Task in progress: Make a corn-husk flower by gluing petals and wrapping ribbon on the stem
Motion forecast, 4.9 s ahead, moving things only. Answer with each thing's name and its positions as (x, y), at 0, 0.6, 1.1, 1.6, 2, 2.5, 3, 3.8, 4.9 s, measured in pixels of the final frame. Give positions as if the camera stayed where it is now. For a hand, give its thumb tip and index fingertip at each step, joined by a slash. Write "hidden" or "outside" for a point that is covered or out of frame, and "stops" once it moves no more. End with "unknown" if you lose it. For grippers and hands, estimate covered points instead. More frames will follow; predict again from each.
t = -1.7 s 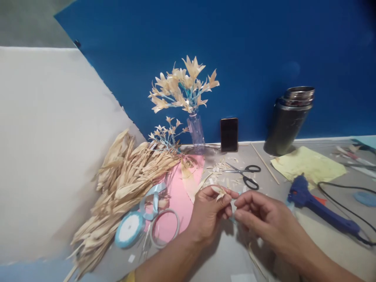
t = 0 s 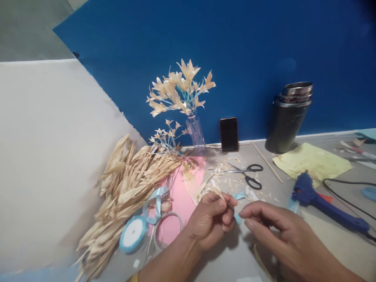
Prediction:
small corn-husk flower on a stem: (219, 193) (218, 193) (219, 193) (224, 198) (233, 208) (237, 212) (231, 211) (229, 214) (234, 215)
left hand: (227, 203)/(230, 204) (225, 202)/(228, 203) (227, 203)/(229, 202) (234, 205)/(237, 208) (244, 213)/(245, 215) (241, 218)/(249, 223) (240, 217)/(242, 218) (237, 216)/(245, 218) (243, 220)/(248, 219)
right hand: (246, 220)/(239, 228) (246, 220)/(240, 228) (245, 220)/(239, 228) (245, 218)/(242, 231) (248, 215)/(242, 227) (250, 215)/(248, 226) (253, 220)/(243, 224) (261, 222)/(238, 217) (256, 218)/(241, 220)

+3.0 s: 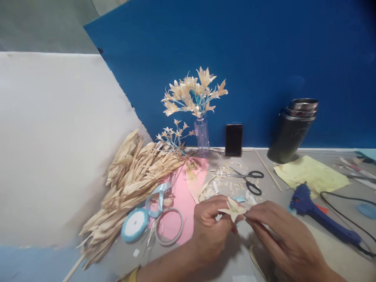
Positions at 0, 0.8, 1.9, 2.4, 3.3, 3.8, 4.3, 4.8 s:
small corn-husk flower on a stem: (234, 210) (232, 212) (237, 214) (237, 226) (234, 205) (227, 202) stops
left hand: (242, 216)/(244, 217) (239, 215)/(247, 217) (244, 219)/(250, 218) (257, 234)/(254, 225) (250, 213)/(242, 215) (237, 205)/(232, 210) (240, 207)/(236, 211) (240, 208)/(237, 212)
right hand: (254, 220)/(245, 223) (261, 223)/(240, 216) (257, 218)/(243, 219) (270, 230)/(254, 226) (263, 224)/(249, 221) (261, 223)/(246, 223) (257, 226)/(246, 231) (259, 226)/(247, 230)

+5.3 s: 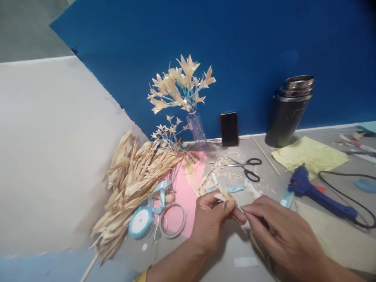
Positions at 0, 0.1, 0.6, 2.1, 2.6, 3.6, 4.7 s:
small corn-husk flower on a stem: (225, 197) (226, 197) (227, 199) (236, 202) (244, 212) (244, 187) (222, 187)
left hand: (235, 200)/(236, 207) (237, 202)/(238, 208) (237, 203)/(239, 212) (242, 210)/(247, 217) (243, 216)/(244, 223) (246, 203)/(248, 200) (238, 199)/(235, 196)
right hand: (252, 212)/(241, 220) (251, 212)/(241, 220) (252, 214)/(242, 221) (246, 202)/(245, 211) (242, 213)/(240, 221) (245, 203)/(246, 212) (242, 206)/(237, 211)

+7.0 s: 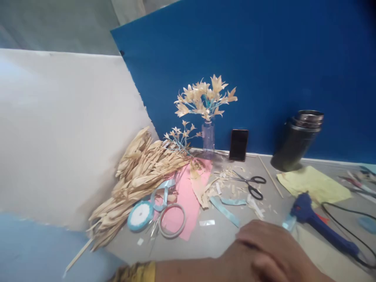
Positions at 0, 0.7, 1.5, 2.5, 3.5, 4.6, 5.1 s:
black-handled scissors: (247, 182) (247, 182) (247, 182) (246, 181) (235, 215) hidden (252, 206)
wide corn-husk leaf: (198, 187) (198, 187) (198, 187) (198, 187) (198, 187) (198, 187) (184, 173)
thin curved corn-husk scrap: (210, 185) (210, 185) (210, 183) (237, 220) hidden (243, 219) (243, 219)
right hand: (252, 255)/(239, 241) (256, 228)/(263, 245) (260, 210)/(264, 229) (261, 179)/(260, 181) (249, 219)/(246, 227) unknown

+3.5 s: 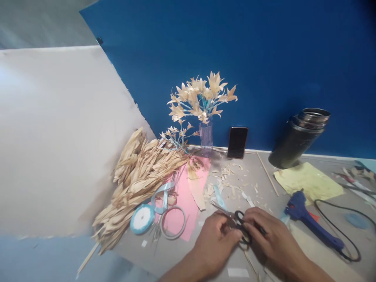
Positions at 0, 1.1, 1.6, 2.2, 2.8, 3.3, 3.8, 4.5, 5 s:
black-handled scissors: (234, 219) hidden (250, 206) (246, 210) hidden hidden (257, 221) stops
wide corn-husk leaf: (196, 190) (196, 190) (183, 178) (195, 194) (248, 221) (243, 217) (209, 191) (250, 219) (255, 216)
left hand: (240, 233)/(243, 232) (189, 187)/(188, 192) (175, 181)/(178, 183) (201, 193)/(197, 197) (245, 215)/(241, 216) (238, 209)/(233, 221) (210, 188)/(207, 199) (250, 221)/(246, 226) (252, 214)/(240, 221)

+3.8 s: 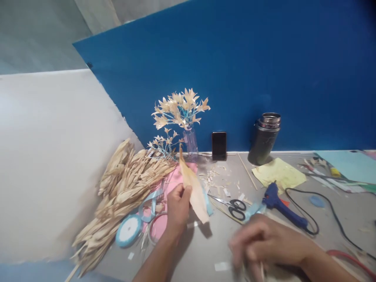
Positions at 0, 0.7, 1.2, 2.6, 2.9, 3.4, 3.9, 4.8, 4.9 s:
wide corn-husk leaf: (193, 190) (232, 212) (235, 207) (216, 206) (168, 157) (188, 179) stops
flat narrow corn-husk strip: hidden hidden hidden (242, 201) (244, 206) (237, 212) (230, 210) (240, 208) (239, 208)
left hand: (193, 186)/(191, 197) (229, 211)/(226, 217) (230, 205)/(221, 213) (223, 208)/(215, 213) (177, 173)/(171, 167) (245, 212)/(237, 221) (238, 212)/(233, 218) (233, 218)/(242, 221) (233, 216)/(242, 218)
right hand: (243, 240)/(243, 248) (234, 204)/(244, 216) (237, 199)/(247, 211) (244, 200)/(247, 207) (241, 193)/(248, 205) (235, 202)/(235, 209) (247, 188)/(239, 190) (249, 195)/(244, 198) (249, 194)/(244, 197)

